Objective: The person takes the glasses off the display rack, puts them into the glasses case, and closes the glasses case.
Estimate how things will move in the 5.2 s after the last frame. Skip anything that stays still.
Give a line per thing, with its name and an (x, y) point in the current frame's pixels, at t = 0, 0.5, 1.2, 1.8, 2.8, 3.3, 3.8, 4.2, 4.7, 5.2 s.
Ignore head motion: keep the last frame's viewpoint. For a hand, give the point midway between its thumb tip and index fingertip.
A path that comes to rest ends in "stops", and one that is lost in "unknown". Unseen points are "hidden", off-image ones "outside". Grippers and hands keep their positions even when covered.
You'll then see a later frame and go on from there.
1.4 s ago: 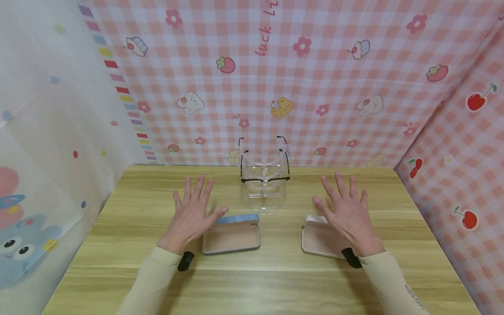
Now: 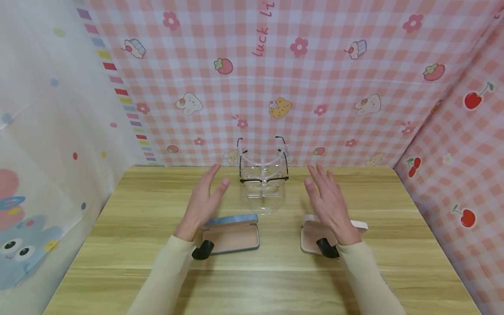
thin metal-framed glasses: (263, 171) (263, 171) (263, 171) (263, 171) (263, 171) (264, 170) (264, 172) (266, 176) (267, 178) (268, 182)
left hand: (224, 170) (225, 163) (229, 161) (235, 162) (237, 163) (238, 162) (238, 162) (238, 166) (237, 169) (238, 172)
right hand: (304, 171) (302, 166) (297, 159) (292, 157) (285, 158) (288, 159) (289, 159) (293, 163) (294, 171) (294, 179)

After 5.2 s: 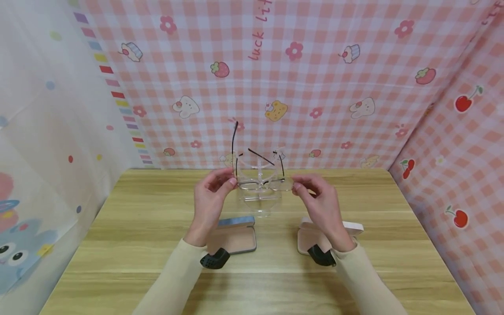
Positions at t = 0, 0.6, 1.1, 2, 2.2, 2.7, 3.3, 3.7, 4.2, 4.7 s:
thin metal-framed glasses: (264, 184) (264, 185) (261, 186) (260, 188) (260, 189) (261, 190) (261, 191) stops
left hand: (234, 175) (235, 176) (233, 177) (235, 182) (235, 183) (236, 185) (237, 188) (237, 190) (236, 192) (235, 194)
right hand: (290, 181) (291, 184) (288, 185) (287, 187) (287, 187) (287, 187) (287, 187) (286, 188) stops

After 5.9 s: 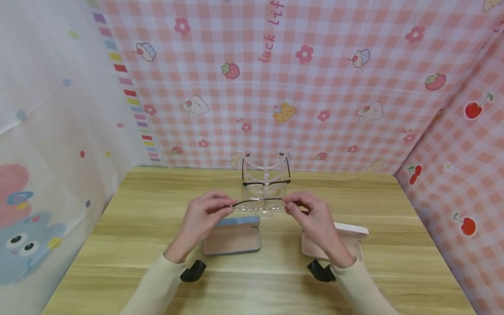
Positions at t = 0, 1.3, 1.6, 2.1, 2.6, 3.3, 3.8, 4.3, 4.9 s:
thin metal-framed glasses: (259, 206) (241, 224) (238, 229) (235, 235) (234, 239) (233, 238) stops
left hand: (234, 204) (216, 221) (214, 225) (213, 232) (213, 235) stops
right hand: (283, 201) (265, 218) (262, 222) (260, 228) (259, 231) (256, 230) stops

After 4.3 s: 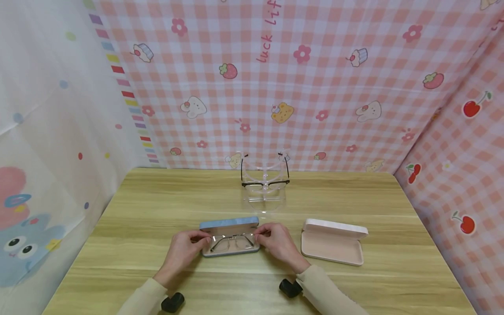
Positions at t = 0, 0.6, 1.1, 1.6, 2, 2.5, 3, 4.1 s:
left hand: (211, 236) (210, 237) (198, 235) (196, 223) (203, 219) (207, 222) (208, 228) (206, 241)
right hand: (254, 233) (253, 232) (262, 228) (260, 215) (251, 214) (249, 217) (250, 225) (249, 241)

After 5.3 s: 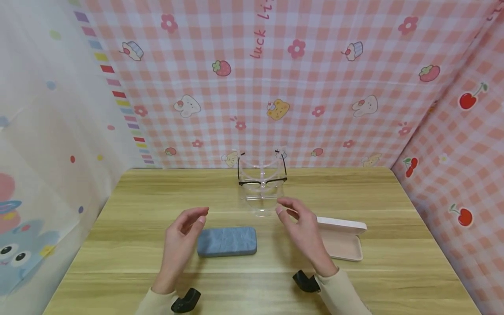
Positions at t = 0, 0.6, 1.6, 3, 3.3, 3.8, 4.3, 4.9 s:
left hand: (207, 210) (219, 193) (226, 175) (237, 174) (238, 176) (238, 176) (238, 176) (237, 182)
right hand: (274, 202) (285, 187) (290, 170) (285, 170) (283, 171) (284, 171) (285, 172) (286, 178)

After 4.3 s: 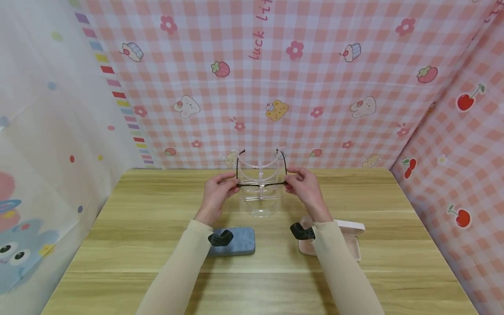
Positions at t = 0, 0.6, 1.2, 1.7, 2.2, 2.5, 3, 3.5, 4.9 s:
black-framed glasses: (261, 186) (262, 192) (263, 198) (264, 205) (262, 213) (263, 215) (263, 215) (263, 213) (260, 212)
left hand: (237, 177) (236, 183) (236, 188) (238, 194) (236, 203) (235, 206) (235, 206) (234, 204) (232, 203)
right hand: (284, 172) (284, 178) (286, 182) (288, 188) (286, 194) (287, 198) (289, 199) (287, 201) (281, 208)

